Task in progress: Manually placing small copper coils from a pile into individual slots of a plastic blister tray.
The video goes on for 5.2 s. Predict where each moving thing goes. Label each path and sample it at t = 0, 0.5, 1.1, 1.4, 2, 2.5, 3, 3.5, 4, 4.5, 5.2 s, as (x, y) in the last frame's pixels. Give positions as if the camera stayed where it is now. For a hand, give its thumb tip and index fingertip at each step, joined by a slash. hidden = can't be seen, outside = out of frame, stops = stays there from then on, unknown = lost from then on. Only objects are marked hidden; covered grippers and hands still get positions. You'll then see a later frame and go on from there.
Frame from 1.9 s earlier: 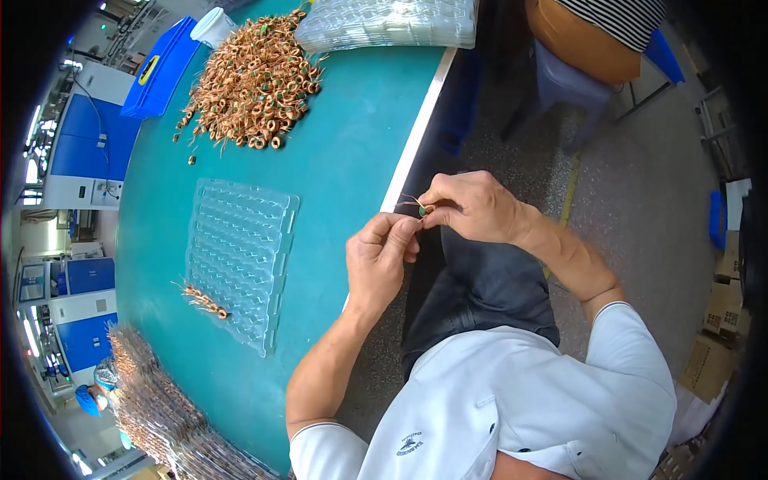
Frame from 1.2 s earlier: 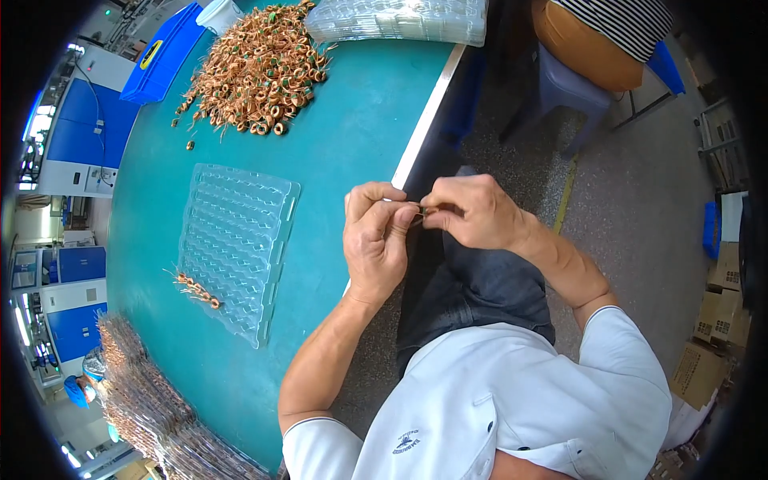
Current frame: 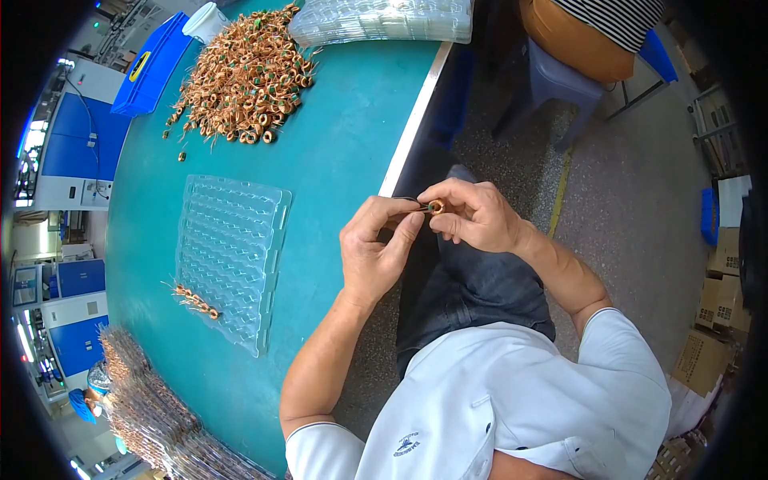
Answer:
small copper coil with green core: (436, 206) (435, 216) (421, 224) (436, 233) (435, 233) (437, 234) (323, 262) (214, 321) stops
small copper coil with green core: hidden hidden hidden hidden hidden hidden hidden (331, 60) (335, 68) (383, 162) (414, 172)
left hand: (420, 216)/(416, 209) (408, 211)/(403, 204) (435, 229)/(436, 214) (447, 242)/(443, 227) (445, 241)/(442, 236) (446, 239)/(446, 232) (330, 265)/(313, 241) (213, 322)/(210, 322) (221, 309)/(205, 307) (370, 176)/(363, 162) (387, 192)/(396, 174)
right hand: (433, 216)/(423, 202) (430, 226)/(432, 208) (441, 217)/(433, 194) (437, 214)/(431, 205) (439, 214)/(442, 209) (445, 214)/(452, 212) (319, 98)/(320, 79) (329, 58)/(327, 57) (334, 66)/(332, 58) (386, 164)/(380, 150) (415, 174)/(410, 166)

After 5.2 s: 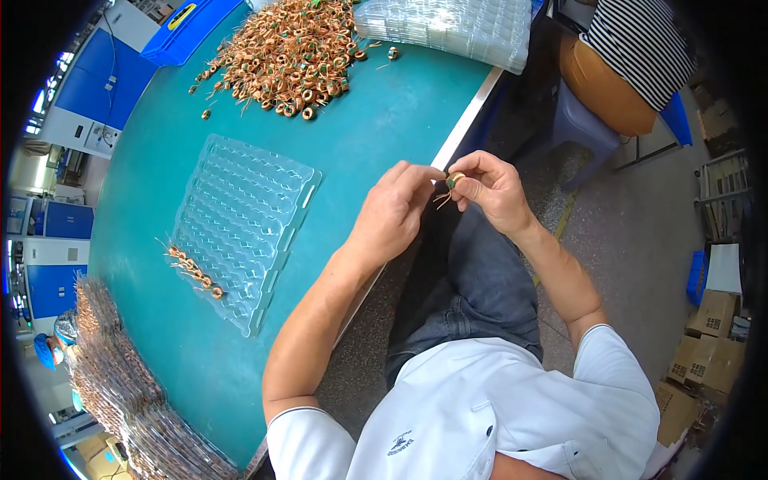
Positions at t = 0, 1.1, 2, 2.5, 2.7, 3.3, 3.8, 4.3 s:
small copper coil with green core: (455, 181) (464, 186) (449, 205) (458, 187) (446, 195) (455, 209) (437, 199) (229, 296)
left hand: (424, 195)/(438, 179) (444, 196)/(442, 171) (438, 195)/(433, 194) (452, 196)/(440, 173) (452, 200)/(449, 184) (457, 218)/(453, 209) (439, 209)/(435, 205) (227, 302)/(223, 298)
right hand: (456, 183)/(450, 175) (467, 186)/(459, 174) (441, 218)/(449, 201) (453, 196)/(463, 183) (453, 209)/(456, 192) (462, 198)/(462, 199) (468, 159)/(469, 168) (396, 63)/(389, 46)

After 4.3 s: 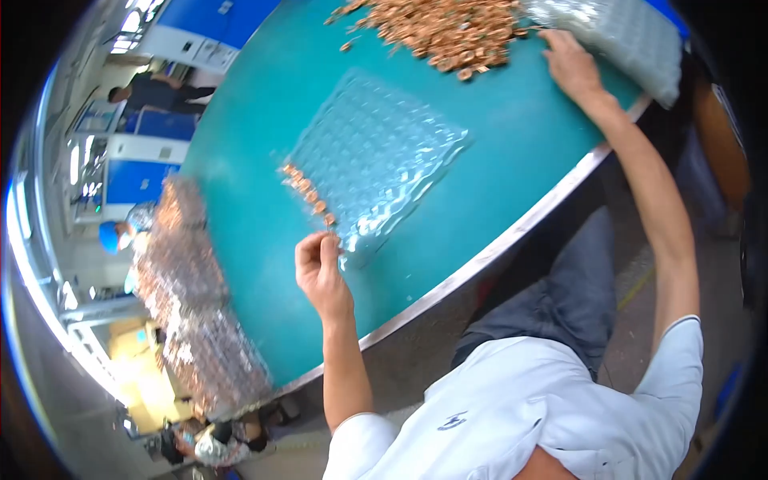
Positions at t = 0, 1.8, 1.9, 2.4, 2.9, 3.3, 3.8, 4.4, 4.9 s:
small copper coil with green core: hidden (568, 208) (567, 211) (561, 219) (572, 213) (569, 221) (565, 230) (591, 212) (573, 224)
left hand: (329, 240)/(326, 235) (552, 214)/(552, 222) (551, 212)/(551, 219) (550, 200)/(544, 197) (549, 199)/(548, 197) (559, 218)/(553, 195) (551, 220)/(544, 224) (551, 211)/(555, 178) (557, 227)/(556, 220)
right hand: (545, 50)/(539, 31) (567, 217)/(568, 203) (568, 217)/(571, 204) (561, 225)/(563, 214) (570, 220)/(571, 200) (564, 231)/(567, 213) (565, 236)/(566, 225) (602, 211)/(589, 199) (571, 231)/(571, 211)

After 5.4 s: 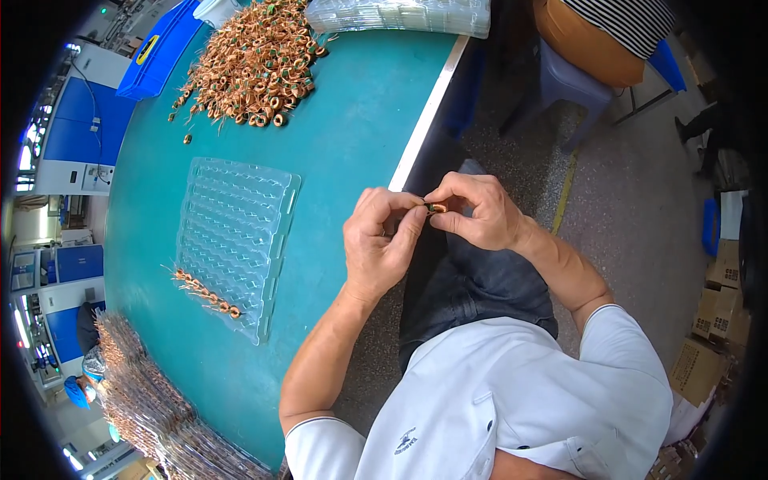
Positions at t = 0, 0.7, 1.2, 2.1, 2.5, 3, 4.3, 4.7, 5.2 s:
small copper coil with green core: (436, 209) (436, 206) (437, 220) (428, 208) (435, 207) (268, 228) (180, 258) stops
small copper coil with green core: hidden hidden hidden hidden hidden hidden (361, 160) (402, 195) (427, 177)
left hand: (420, 210)/(415, 208) (440, 214)/(431, 191) (446, 224)/(447, 215) (435, 212)/(437, 207) (438, 212)/(441, 211) (274, 229)/(261, 213) (332, 189)/(318, 165) (373, 191)/(370, 187) (411, 206)/(389, 156)
right hand: (434, 219)/(436, 204) (433, 213)/(439, 198) (446, 199)/(438, 194) (439, 203)/(433, 196) (437, 193)/(442, 192) (327, 91)/(328, 73) (362, 165)/(361, 151) (408, 197)/(404, 184) (431, 178)/(422, 169)

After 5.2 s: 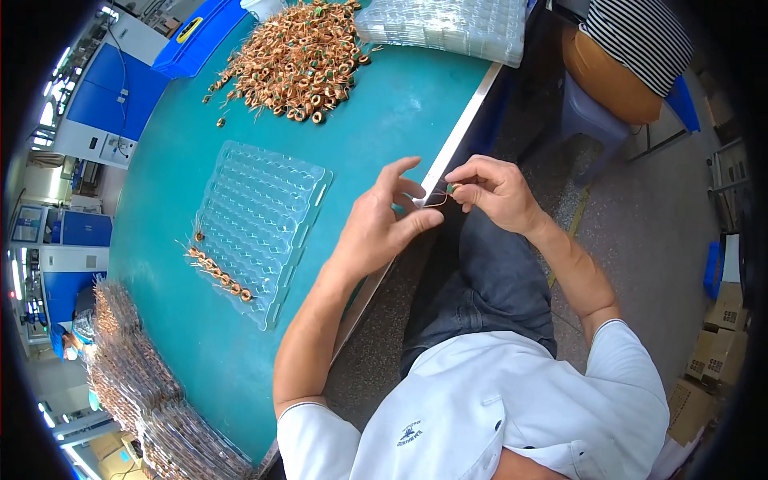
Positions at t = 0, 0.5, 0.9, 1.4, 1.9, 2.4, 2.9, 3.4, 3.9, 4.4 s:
small copper coil with green core: (454, 190) (454, 199) (447, 203) (446, 197) (436, 200) (401, 209) (244, 295) (254, 300) stops
small copper coil with green core: (364, 59) (364, 59) (364, 59) (364, 59) (364, 59) (364, 59) (376, 61) (407, 99) (433, 223) (450, 191)
left hand: (436, 214)/(420, 165) (424, 203)/(430, 167) (432, 205)/(435, 192) (429, 193)/(418, 191) (438, 201)/(438, 193) (409, 211)/(410, 210) (250, 299)/(247, 298) (246, 307)/(230, 304) (421, 216)/(422, 215) (419, 218)/(397, 187)
right hand: (456, 191)/(448, 182) (454, 200)/(449, 194) (449, 205)/(444, 200) (446, 204)/(446, 195) (451, 193)/(445, 178) (407, 122)/(407, 136) (376, 62)/(387, 54) (414, 93)/(409, 95) (446, 214)/(442, 211) (454, 196)/(446, 188)

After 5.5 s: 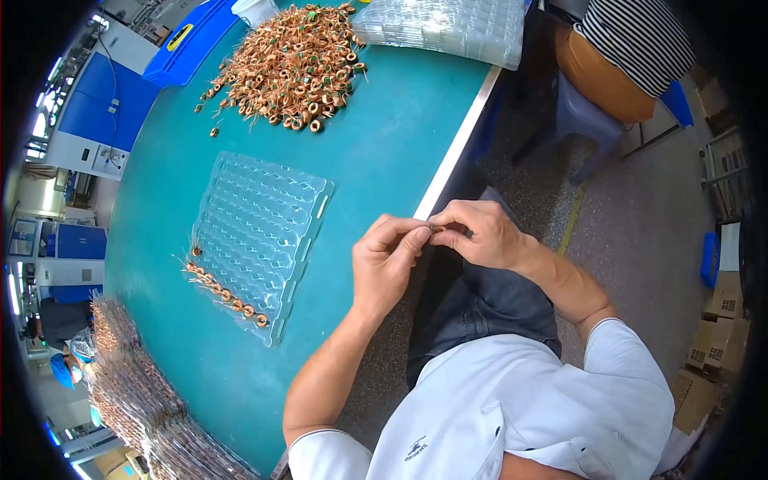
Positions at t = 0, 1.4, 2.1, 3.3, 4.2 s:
small copper coil with green core: (432, 228) (430, 194) (456, 227) (375, 232) (401, 235)
left hand: (426, 229)/(425, 228) (424, 207)/(421, 197) (440, 227)/(439, 224) (387, 239)/(387, 230) (412, 242)/(409, 231)
right hand: (437, 237)/(442, 224) (433, 212)/(430, 190) (451, 240)/(458, 224) (382, 212)/(375, 203) (418, 144)/(419, 144)

